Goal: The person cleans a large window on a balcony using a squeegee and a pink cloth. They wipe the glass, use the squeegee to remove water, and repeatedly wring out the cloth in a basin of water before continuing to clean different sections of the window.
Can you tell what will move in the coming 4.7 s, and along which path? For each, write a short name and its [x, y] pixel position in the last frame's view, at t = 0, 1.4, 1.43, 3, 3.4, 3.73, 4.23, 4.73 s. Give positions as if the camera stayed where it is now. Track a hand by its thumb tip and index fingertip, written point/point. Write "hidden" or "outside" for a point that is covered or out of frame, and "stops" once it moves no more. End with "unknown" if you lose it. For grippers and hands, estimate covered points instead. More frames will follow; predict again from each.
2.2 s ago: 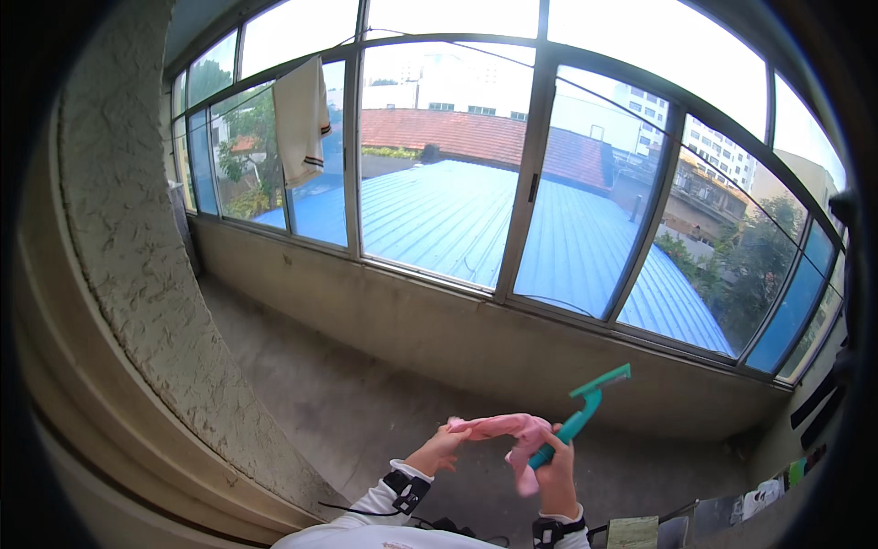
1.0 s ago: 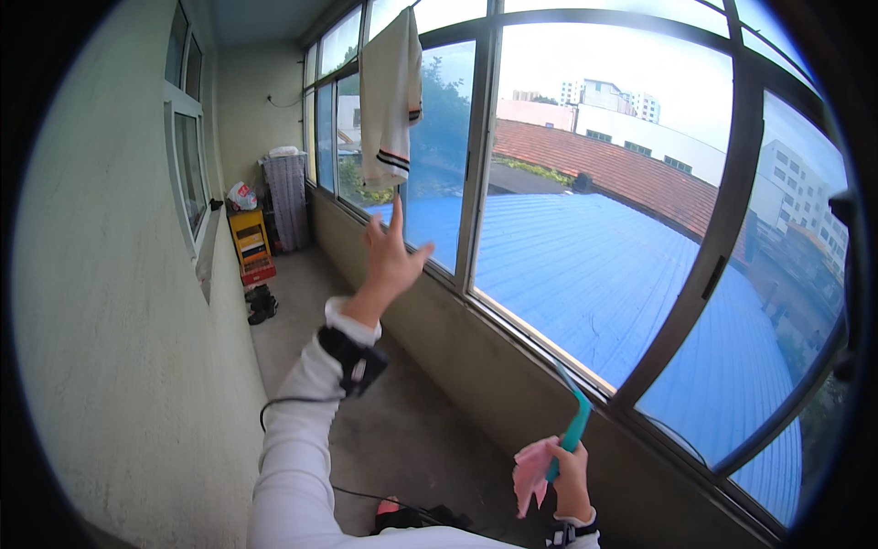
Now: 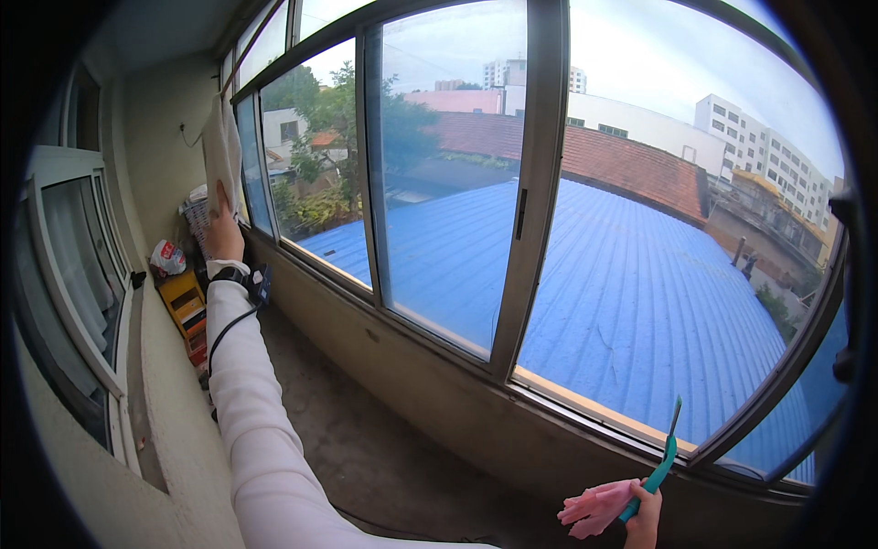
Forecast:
pink cloth: [597, 506] [603, 484] [603, 484] [602, 354] [600, 246] [603, 262] [720, 275] [632, 128]
teal squeegee: [663, 467] [693, 473] [695, 473] [720, 537] [704, 521] [708, 517] [727, 499] [721, 516]
white garment with dark stripes: [222, 158] [299, 207] stops
left hand: [225, 215]/[219, 183] [590, 437]/[590, 442] [590, 436]/[589, 440] [618, 341]/[612, 340] [608, 251]/[602, 248] [631, 265]/[628, 258] [733, 294]/[736, 286] [639, 117]/[629, 109]
right hand: [633, 484]/[642, 481] [656, 492]/[665, 488] [659, 493]/[669, 489] [701, 541]/[701, 545] [684, 525]/[683, 527] [687, 517]/[687, 522] [707, 502]/[706, 506] [699, 517]/[697, 520]

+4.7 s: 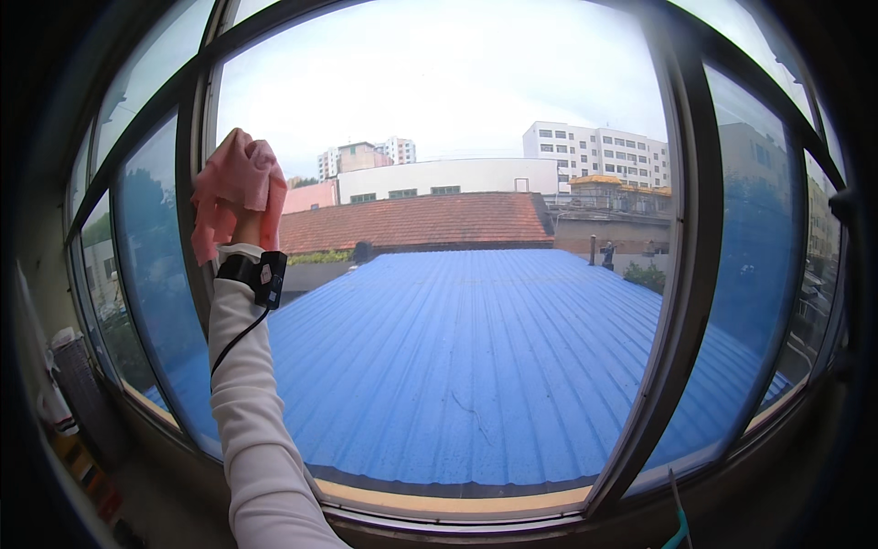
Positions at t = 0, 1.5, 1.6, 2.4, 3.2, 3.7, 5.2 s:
pink cloth: [240, 183] [515, 327] [418, 240] [581, 396] [254, 317] [239, 144] [430, 16]
teal squeegee: [679, 533] [678, 545] [681, 547] outside [649, 486] hidden outside
left hand: [236, 164]/[237, 161] [560, 367]/[572, 323] [499, 279]/[501, 234] [598, 421]/[611, 394] [280, 294]/[255, 269] [255, 132]/[249, 116] [451, 22]/[444, 22]
right hand: outside outside outside outside [627, 545]/[631, 546] [635, 534]/[638, 536] outside

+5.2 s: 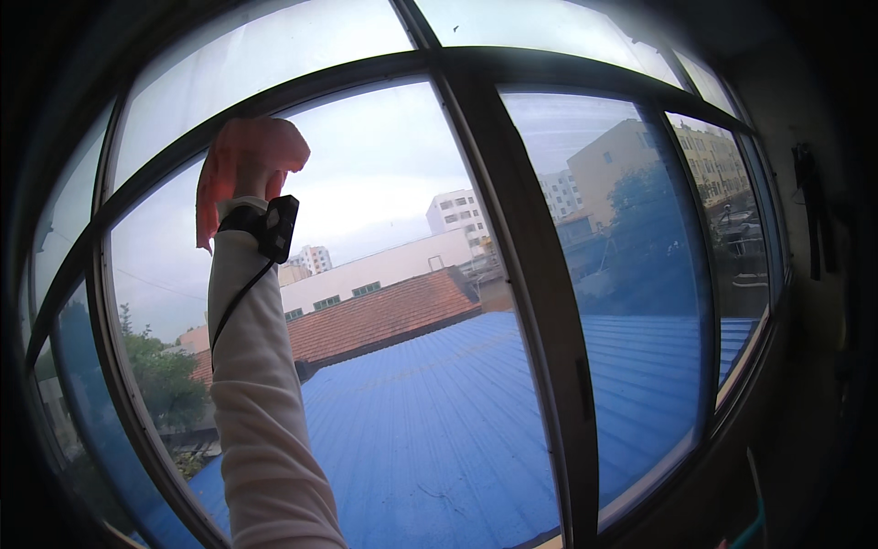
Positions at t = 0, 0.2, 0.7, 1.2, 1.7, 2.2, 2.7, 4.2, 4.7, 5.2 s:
pink cloth: [251, 154] [308, 133] [399, 122] [452, 232] [503, 412] [457, 385] [402, 147] [369, 290] [408, 444] [185, 478]
teal squeegee: [755, 526] [773, 522] [781, 506] [762, 510] [751, 498] [745, 514] [716, 508] [713, 519] [717, 532] [666, 540]
left hand: [268, 154]/[264, 155] [327, 134]/[321, 136] [431, 112]/[428, 102] [481, 233]/[487, 211] [536, 415]/[528, 384] [475, 391]/[471, 352] [415, 131]/[432, 127] [403, 283]/[398, 258] [430, 457]/[430, 420] [197, 456]/[171, 439]
right hand: [721, 538]/[718, 546] [740, 534]/[735, 545] [752, 521]/[747, 533] [735, 524]/[733, 532] [728, 516]/[728, 522] [719, 531]/[720, 538] [686, 527]/[689, 531] [687, 539]/[688, 543] outside outside

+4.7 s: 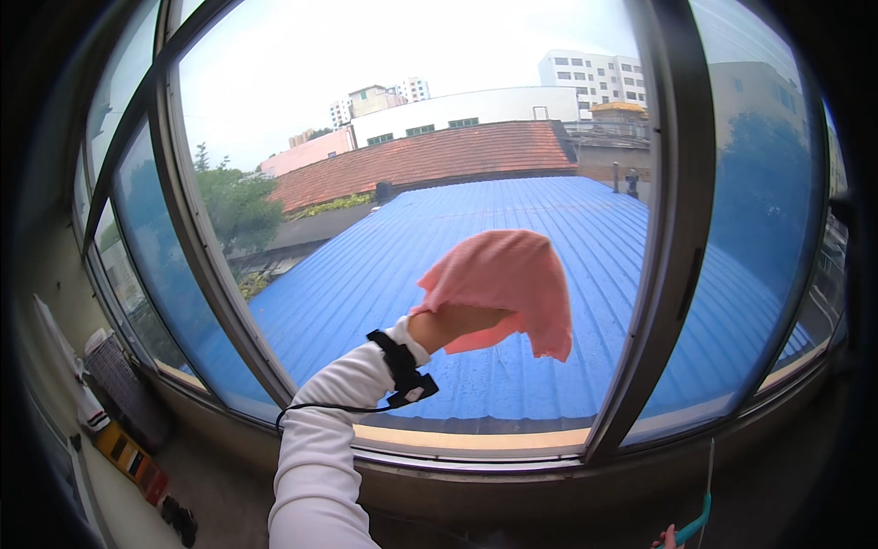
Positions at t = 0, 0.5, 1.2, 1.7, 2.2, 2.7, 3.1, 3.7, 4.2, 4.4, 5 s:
pink cloth: [505, 281] [246, 299] [255, 282] [467, 291] [611, 318] [441, 374] [312, 389] [441, 432] [589, 437] [584, 462] [569, 503]
teal squeegee: [698, 522] [668, 496] [664, 516] [674, 515] [695, 540] [697, 515] [660, 494] [664, 509] [693, 546] [689, 539] [661, 494]
left hand: [523, 301]/[535, 261] [263, 273]/[237, 257] [265, 252]/[245, 242] [508, 295]/[497, 276] [630, 326]/[636, 306] [452, 371]/[445, 346] [331, 385]/[316, 375] [470, 427]/[460, 423] [616, 446]/[609, 446] [605, 463]/[597, 465] [585, 514]/[579, 491]
right hand: [671, 523]/[667, 531] [637, 503]/[635, 511] [637, 518]/[636, 524] [653, 517]/[651, 523] [675, 539]/[672, 545] [674, 519]/[670, 525] [639, 502]/[637, 508] [643, 517]/[643, 522] outside [663, 544]/[667, 547] [619, 511]/[628, 505]

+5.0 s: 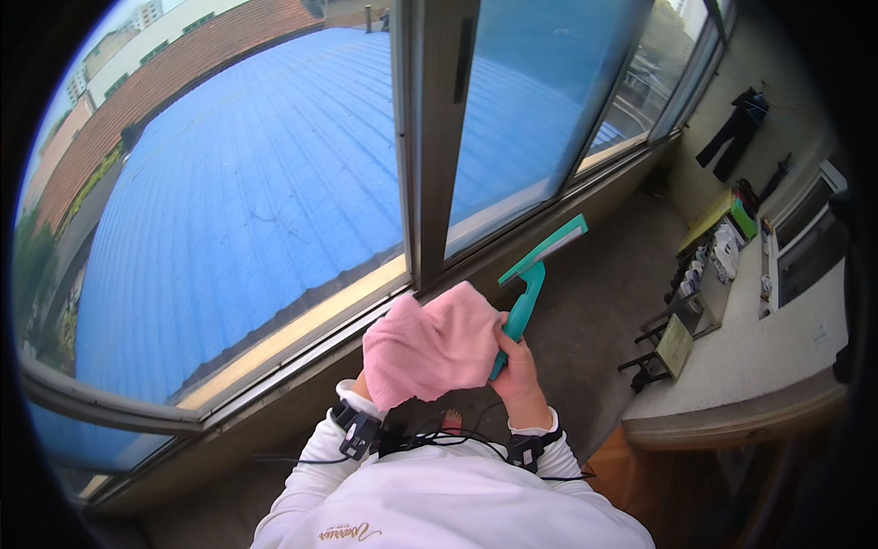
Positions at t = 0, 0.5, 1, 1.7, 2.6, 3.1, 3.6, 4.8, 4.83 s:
pink cloth: [431, 344] [434, 354] [419, 346] [440, 346] [411, 339] [320, 347] [209, 408] [218, 360] [207, 365]
teal squeegee: [528, 292] [526, 300] [491, 296] [510, 316] [448, 305] [508, 283] [511, 265] stops
left hand: [457, 349]/[433, 327] [373, 351]/[397, 356] [393, 330]/[426, 327] [405, 346]/[394, 337] [415, 332]/[429, 316] [322, 345]/[313, 320] [200, 403]/[195, 405] [236, 355]/[214, 357] [221, 363]/[200, 365]
right hand: [491, 328]/[497, 316] [478, 332]/[485, 323] [444, 330]/[458, 325] [457, 342]/[472, 339] [425, 334]/[419, 322] [483, 311]/[490, 306] [494, 289]/[497, 288] stops

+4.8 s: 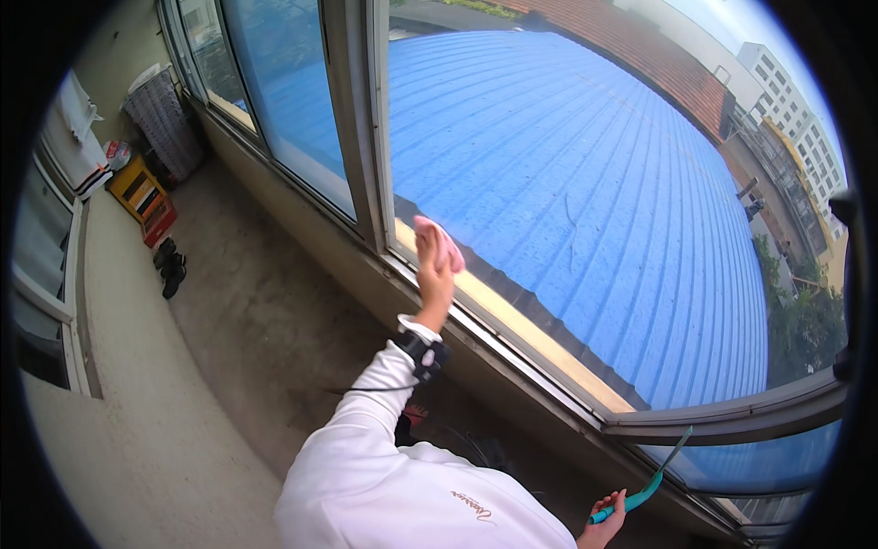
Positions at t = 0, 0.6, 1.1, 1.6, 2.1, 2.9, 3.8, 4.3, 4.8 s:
pink cloth: [442, 243] [407, 257] [476, 313] [572, 389] [610, 398] [397, 228] [616, 403] [729, 378] [697, 398]
teal squeegee: [646, 491] [637, 485] [630, 522] outside outside [614, 519] outside outside outside
left hand: [452, 259]/[438, 233] [409, 252]/[400, 242] [481, 305]/[469, 294] [580, 378]/[577, 386] [606, 393]/[618, 398] [406, 231]/[390, 207] [625, 402]/[627, 406] [718, 365]/[733, 367] [681, 403]/[703, 369]
right hand: [626, 490]/[622, 493] [617, 485]/[613, 487] [613, 521]/[607, 522] outside outside [598, 516]/[592, 518] outside outside [582, 548]/outside

